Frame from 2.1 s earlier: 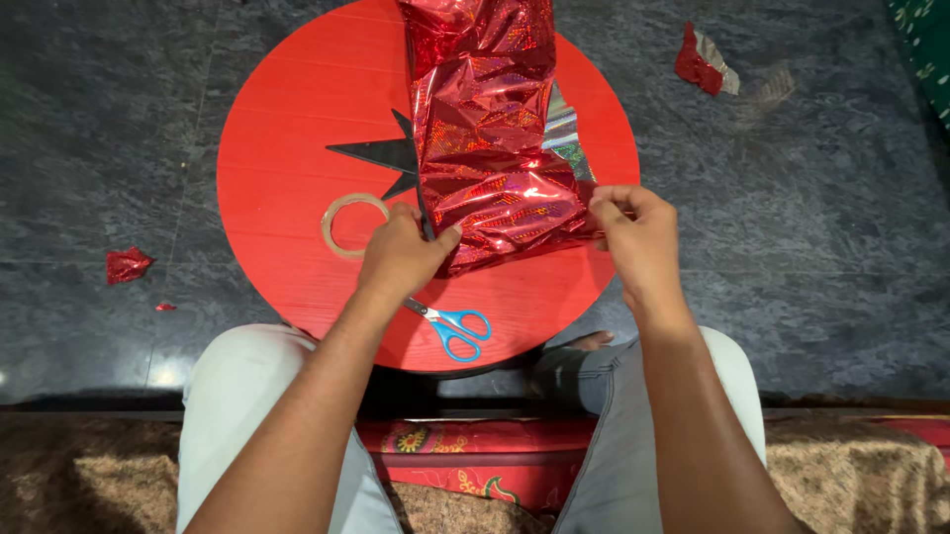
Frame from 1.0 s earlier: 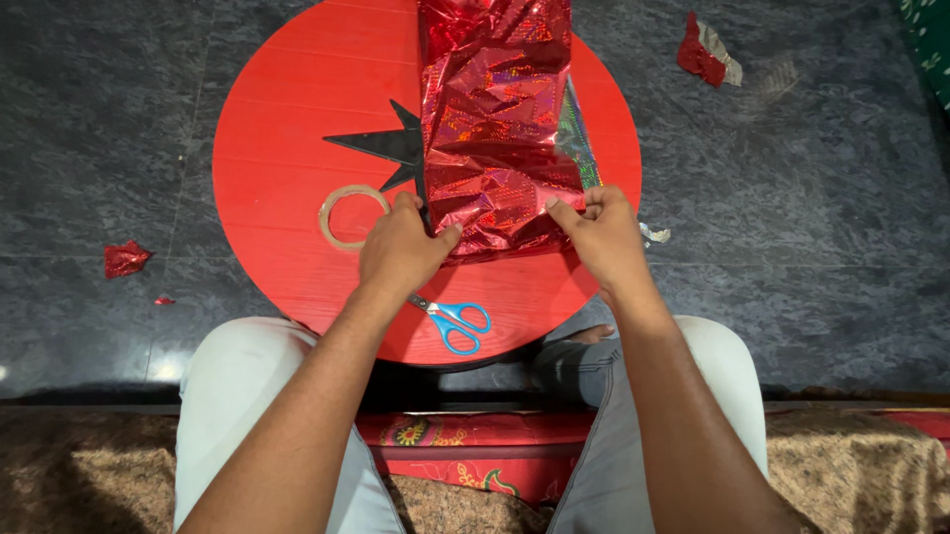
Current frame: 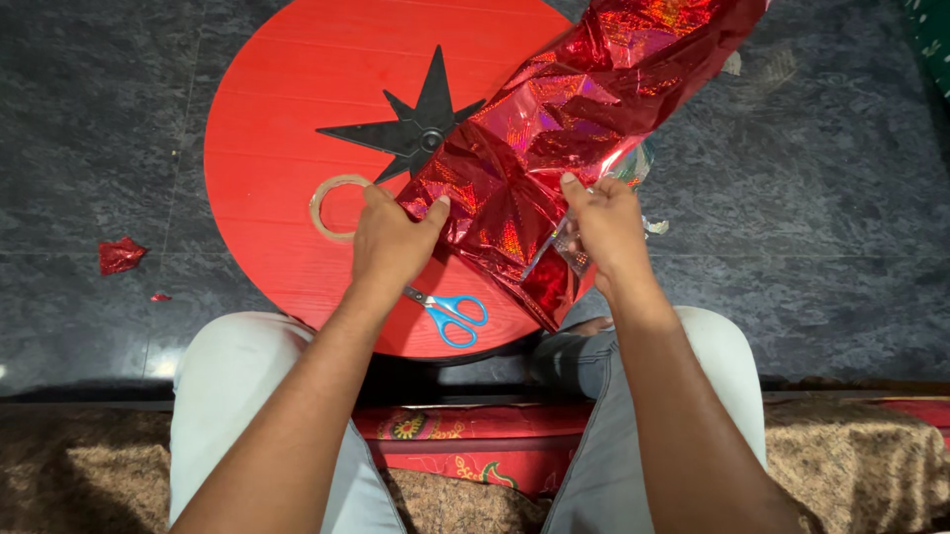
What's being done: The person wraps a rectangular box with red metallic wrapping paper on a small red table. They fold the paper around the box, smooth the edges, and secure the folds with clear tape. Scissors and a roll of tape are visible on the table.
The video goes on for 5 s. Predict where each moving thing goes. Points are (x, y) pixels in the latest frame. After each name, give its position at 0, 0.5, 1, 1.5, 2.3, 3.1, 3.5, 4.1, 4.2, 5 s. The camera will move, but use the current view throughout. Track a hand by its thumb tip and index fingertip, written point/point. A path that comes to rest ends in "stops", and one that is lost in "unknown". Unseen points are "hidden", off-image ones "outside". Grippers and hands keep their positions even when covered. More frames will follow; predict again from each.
box in red metallic wrapping paper: (546, 156) (541, 204) (534, 196) (537, 201) (539, 201) stops
left hand: (447, 200)/(387, 198) (432, 181)/(369, 164) (420, 186)/(386, 197) (415, 190)/(399, 213) (421, 203)/(394, 217) (447, 241)/(452, 220) (434, 264)/(446, 250) (413, 262)/(432, 249) (411, 264)/(433, 249) (449, 230)/(443, 188)
right hand: (567, 173)/(576, 188) (539, 196)/(544, 226) (512, 218)/(526, 252) (514, 230)/(520, 242) (533, 230)/(547, 244) (533, 230)/(553, 243) (527, 233)/(544, 239) (533, 235)/(546, 234) (533, 236)/(544, 233) (527, 242)/(545, 232)

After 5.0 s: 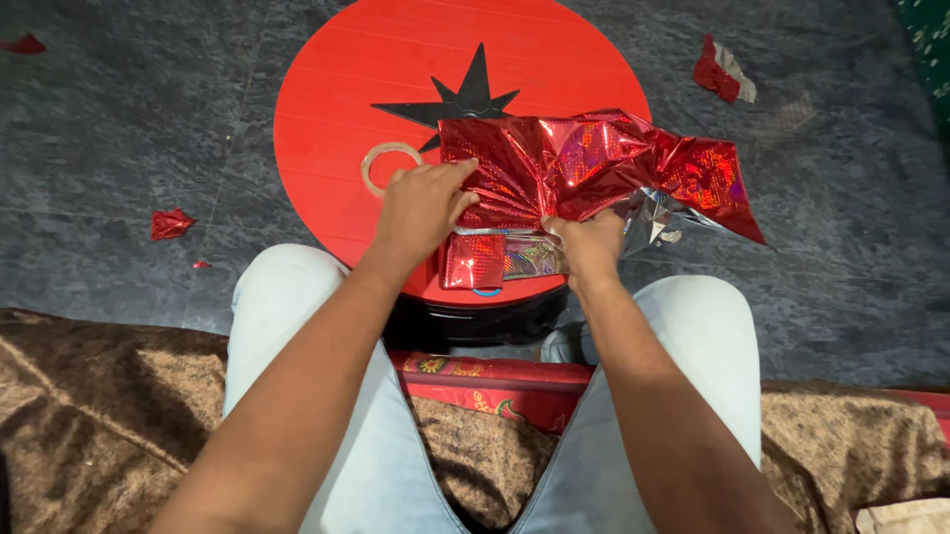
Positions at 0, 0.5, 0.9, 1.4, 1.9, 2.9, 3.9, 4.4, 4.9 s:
left hand: (479, 196)/(476, 160) (469, 209)/(476, 185) (466, 207)/(472, 182) (474, 210)/(477, 188) (500, 204)/(497, 181) (500, 162)/(495, 132) stops
right hand: (545, 218)/(562, 210) (560, 233)/(574, 209) (565, 289)/(583, 293) (630, 209)/(628, 216) (680, 205)/(728, 192) (547, 138)/(555, 101) (607, 135)/(611, 112) (695, 182)/(676, 181) (659, 232)/(638, 220)

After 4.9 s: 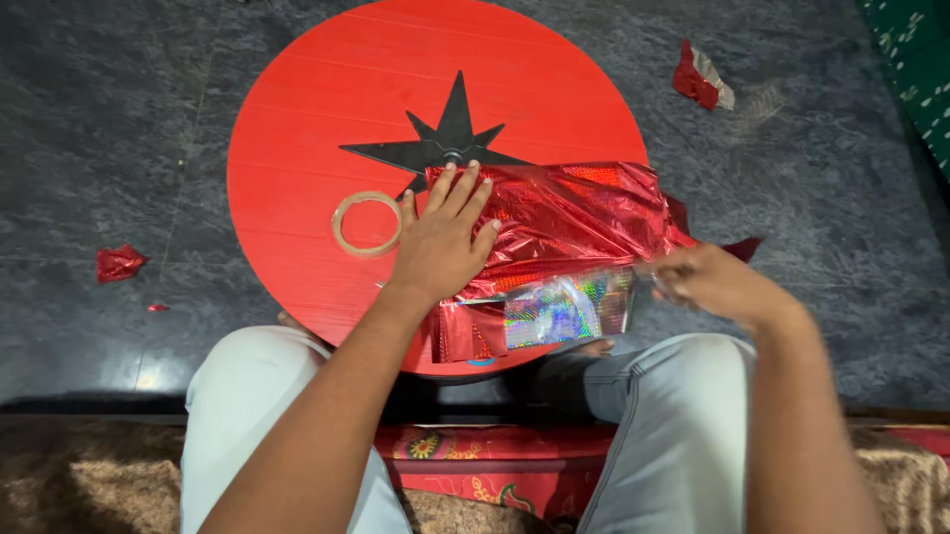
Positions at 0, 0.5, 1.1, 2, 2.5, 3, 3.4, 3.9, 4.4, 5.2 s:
box in red metallic wrapping paper: (557, 242) (564, 244) (569, 248) (563, 250) (573, 256) (564, 253) (558, 247) (554, 237) stops
left hand: (494, 225)/(485, 182) (497, 225)/(487, 180) (500, 226)/(490, 181) (494, 226)/(484, 182) (494, 233)/(496, 188) (492, 225)/(489, 182) (468, 192)/(453, 159) (464, 199)/(446, 166) (448, 181)/(427, 161) (501, 242)/(508, 211)
right hand: (667, 291)/(643, 274) (701, 177)/(690, 182) (706, 178)/(691, 166) (717, 194)/(707, 192) (751, 195)/(744, 184) (602, 297)/(584, 290) (548, 303)/(536, 299) (556, 269)/(546, 280) (540, 297)/(533, 275) (560, 281)/(549, 259)

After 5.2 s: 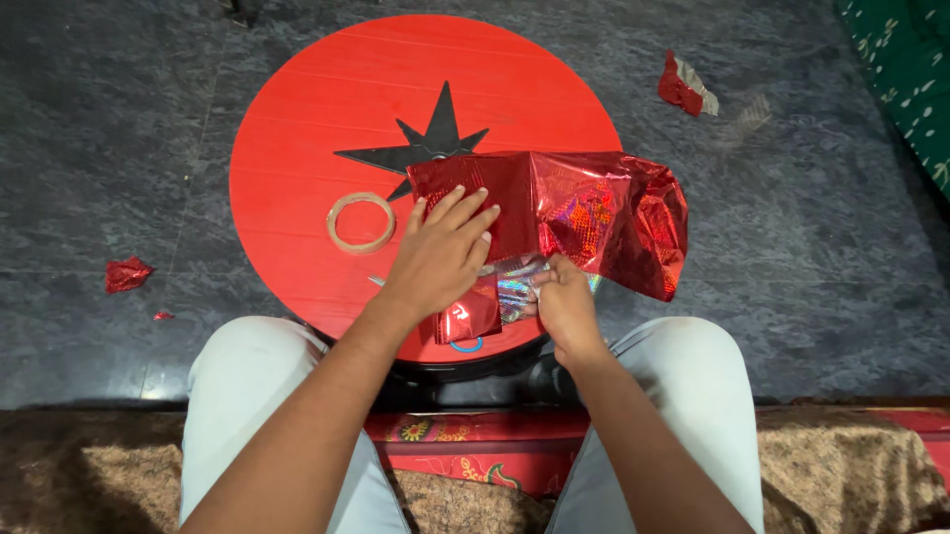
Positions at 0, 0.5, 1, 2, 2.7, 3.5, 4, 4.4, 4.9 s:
left hand: (484, 239)/(491, 211) (473, 226)/(477, 193) (464, 210)/(464, 176) (463, 233)/(453, 189) (463, 219)/(463, 204) (466, 222)/(462, 216) stops
right hand: (544, 278)/(534, 258) (608, 272)/(630, 251) (609, 189)/(601, 175) (600, 187)/(589, 174) (554, 209)/(528, 204) (556, 208)/(537, 201) (550, 207)/(536, 201) (547, 208)/(533, 202) (539, 204)/(536, 198)

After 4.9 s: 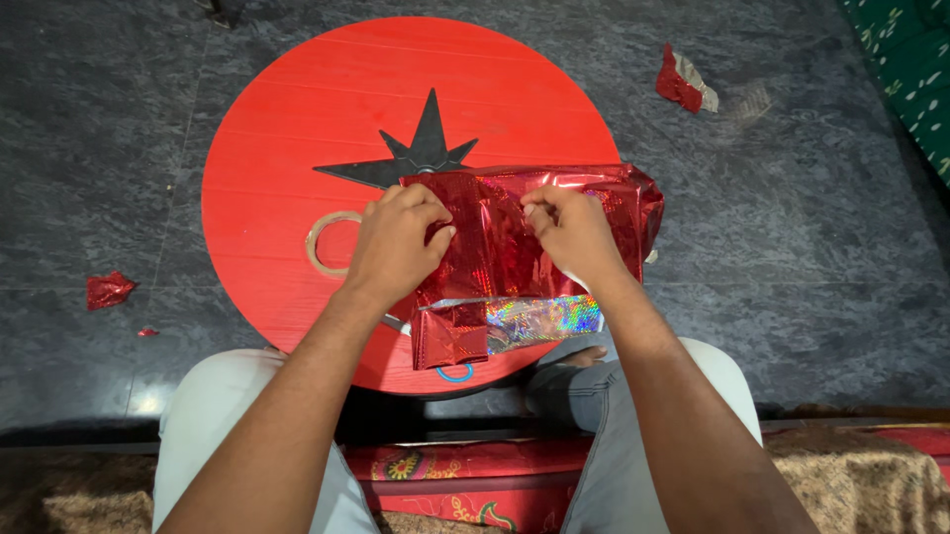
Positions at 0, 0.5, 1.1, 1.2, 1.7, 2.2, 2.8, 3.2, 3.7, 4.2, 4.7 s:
box in red metallic wrapping paper: (520, 252) (519, 247) (519, 245) (522, 245) (525, 247) (531, 245) (553, 253) (547, 249) (542, 258) (552, 263) (550, 258)
left hand: (450, 232)/(446, 224) (449, 236)/(446, 221) (451, 243)/(448, 219) (451, 243)/(447, 219) (451, 248)/(444, 200) (456, 248)/(449, 202) (455, 250)/(454, 205) (455, 252)/(454, 204) (456, 253)/(454, 205) (453, 253)/(457, 206) (393, 217)/(411, 198)
right hand: (531, 212)/(528, 205) (524, 243)/(533, 221) (537, 255)/(554, 206) (538, 254)/(554, 205) (679, 189)/(673, 175) (678, 221)/(676, 238) (766, 190)/(778, 184) (774, 216)/(741, 249) (713, 197)/(694, 215) (733, 213)/(738, 220) (831, 176)/(834, 188)

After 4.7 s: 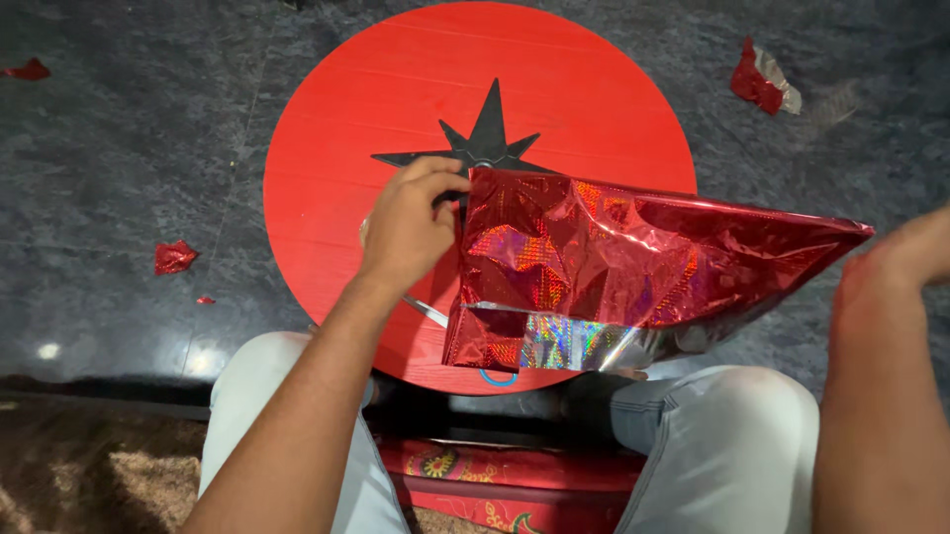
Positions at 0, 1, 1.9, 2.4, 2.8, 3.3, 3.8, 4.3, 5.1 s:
box in red metallic wrapping paper: (601, 263) (582, 252) (562, 240) (560, 232) (558, 231) (561, 234) (562, 234) (575, 236) (588, 236)
left hand: (441, 212)/(461, 193) (478, 223)/(446, 229) (451, 210)/(420, 204) (528, 241)/(527, 202) (529, 255)/(524, 216) (536, 265)/(532, 222) (553, 278)/(537, 237) (556, 281)/(543, 238) (551, 277)/(559, 235)
right hand: (928, 187)/(930, 201) (595, 245)/(582, 237) (552, 253)/(554, 217) (558, 253)/(562, 223) (576, 242)/(581, 221) (633, 220)/(634, 207) (646, 215)/(642, 204) (779, 227)/(784, 249) (803, 244)/(788, 243)

